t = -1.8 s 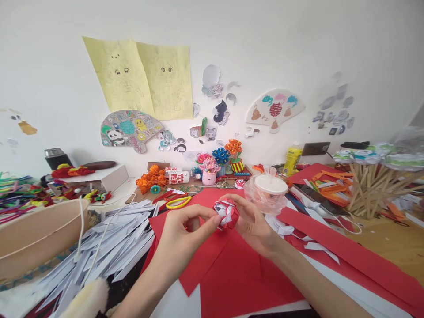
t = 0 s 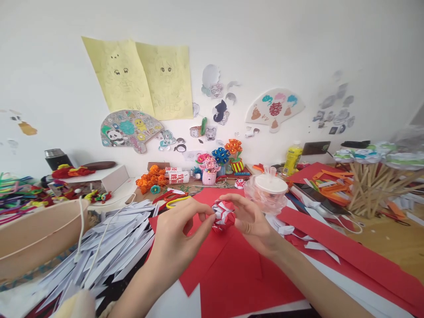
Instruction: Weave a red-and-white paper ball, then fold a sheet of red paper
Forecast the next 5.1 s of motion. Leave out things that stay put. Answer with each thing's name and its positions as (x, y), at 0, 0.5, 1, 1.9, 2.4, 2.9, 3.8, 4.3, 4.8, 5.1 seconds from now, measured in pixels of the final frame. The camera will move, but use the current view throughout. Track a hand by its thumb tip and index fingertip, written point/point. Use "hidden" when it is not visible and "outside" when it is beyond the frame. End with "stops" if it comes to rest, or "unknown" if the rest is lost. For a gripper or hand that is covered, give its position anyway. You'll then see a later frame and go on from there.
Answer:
left hand: (211, 217)/(213, 221) (210, 219)/(212, 224) (205, 218)/(210, 224) (223, 221)/(219, 229) (222, 216)/(219, 229) (224, 220)/(218, 231) (210, 219)/(212, 222) (205, 221)/(211, 225) (209, 217)/(210, 225) (214, 221)/(215, 230)
right hand: (235, 222)/(223, 202) (232, 229)/(228, 204) (226, 233)/(227, 208) (238, 233)/(228, 207) (242, 230)/(231, 204) (238, 234)/(225, 207) (241, 217)/(216, 205) (238, 217)/(215, 208) (238, 213)/(219, 221) (238, 215)/(221, 229)

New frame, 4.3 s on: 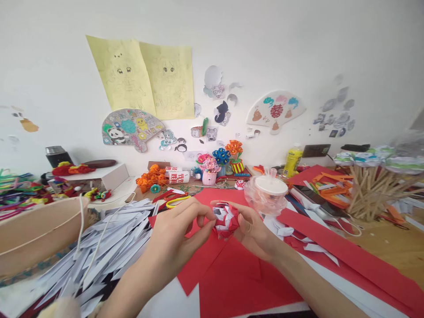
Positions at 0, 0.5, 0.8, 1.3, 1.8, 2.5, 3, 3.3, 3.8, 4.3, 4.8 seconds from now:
red-and-white woven paper ball: (225, 219) (225, 220) (225, 222) (228, 222) (228, 223) (225, 218) (223, 210) stops
left hand: (206, 221)/(212, 224) (210, 216)/(211, 224) (215, 220)/(215, 230) (212, 219)/(212, 224) (217, 221)/(214, 229) (214, 222)/(218, 232) (206, 210)/(206, 215) (210, 216)/(214, 220) (207, 215)/(211, 214) (205, 217)/(210, 221) (213, 216)/(215, 224)
right hand: (239, 217)/(215, 208) (238, 213)/(220, 221) (238, 214)/(222, 229) (241, 215)/(217, 222) (242, 214)/(214, 217) (244, 210)/(214, 197) (238, 210)/(220, 198) (237, 208)/(217, 214) (233, 206)/(217, 205) (228, 208)/(216, 206) (234, 206)/(218, 221)

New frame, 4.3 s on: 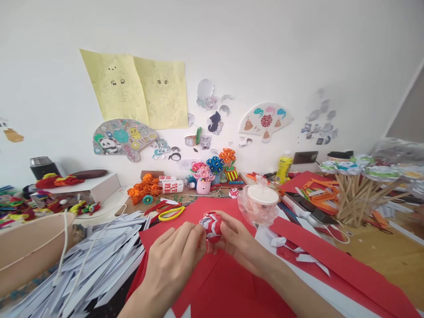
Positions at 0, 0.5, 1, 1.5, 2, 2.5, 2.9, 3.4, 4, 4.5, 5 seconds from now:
left hand: (197, 233)/(202, 238) (205, 232)/(207, 240) (205, 234)/(206, 241) (204, 230)/(205, 237) (215, 246)/(212, 214) (208, 234)/(204, 216) (203, 230)/(203, 236) (201, 230)/(202, 234) (205, 227)/(204, 236) (205, 230)/(203, 234) (204, 231)/(205, 235)
right hand: (220, 223)/(208, 220) (226, 221)/(211, 237) (224, 222)/(210, 233) (226, 220)/(210, 234) (229, 212)/(205, 229) (222, 228)/(209, 212) (220, 231)/(209, 211) stops

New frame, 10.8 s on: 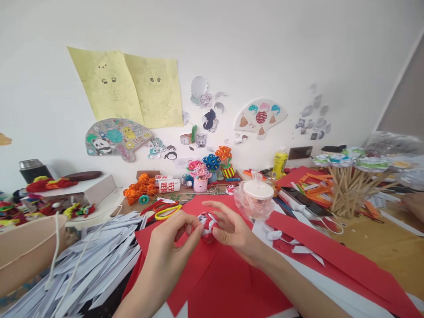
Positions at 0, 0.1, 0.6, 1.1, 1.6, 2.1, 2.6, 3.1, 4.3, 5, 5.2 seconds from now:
left hand: (200, 226)/(198, 237) (199, 224)/(197, 233) (196, 224)/(194, 231) (197, 232)/(200, 237) (194, 232)/(197, 240) (207, 228)/(209, 243) (206, 227)/(210, 244) (208, 230)/(210, 243) (196, 226)/(198, 228) (195, 227)/(197, 231) (194, 231)/(196, 236)
right hand: (213, 230)/(205, 206) (213, 230)/(204, 207) (219, 217)/(200, 210) (220, 214)/(200, 208) (218, 214)/(199, 210) (220, 211)/(199, 208) (221, 213)/(199, 209) (221, 212)/(200, 208) (216, 231)/(201, 215) (212, 234)/(201, 217) (209, 235)/(200, 214)

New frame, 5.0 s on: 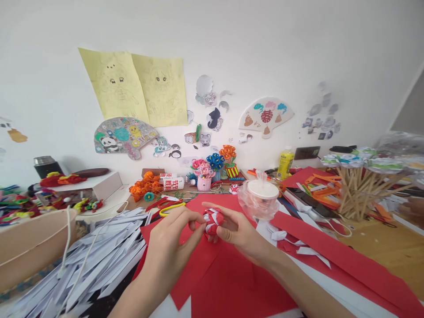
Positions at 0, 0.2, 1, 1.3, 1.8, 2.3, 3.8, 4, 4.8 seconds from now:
left hand: (200, 223)/(201, 228) (198, 226)/(200, 232) (210, 219)/(213, 228) (212, 224)/(213, 234) (212, 224)/(207, 233) (208, 219)/(210, 234) (212, 225)/(211, 236) (211, 226)/(209, 236) (209, 219)/(210, 232)
right hand: (216, 231)/(205, 213) (214, 231)/(204, 211) (218, 227)/(206, 203) (216, 230)/(205, 204) (214, 232)/(204, 208) stops

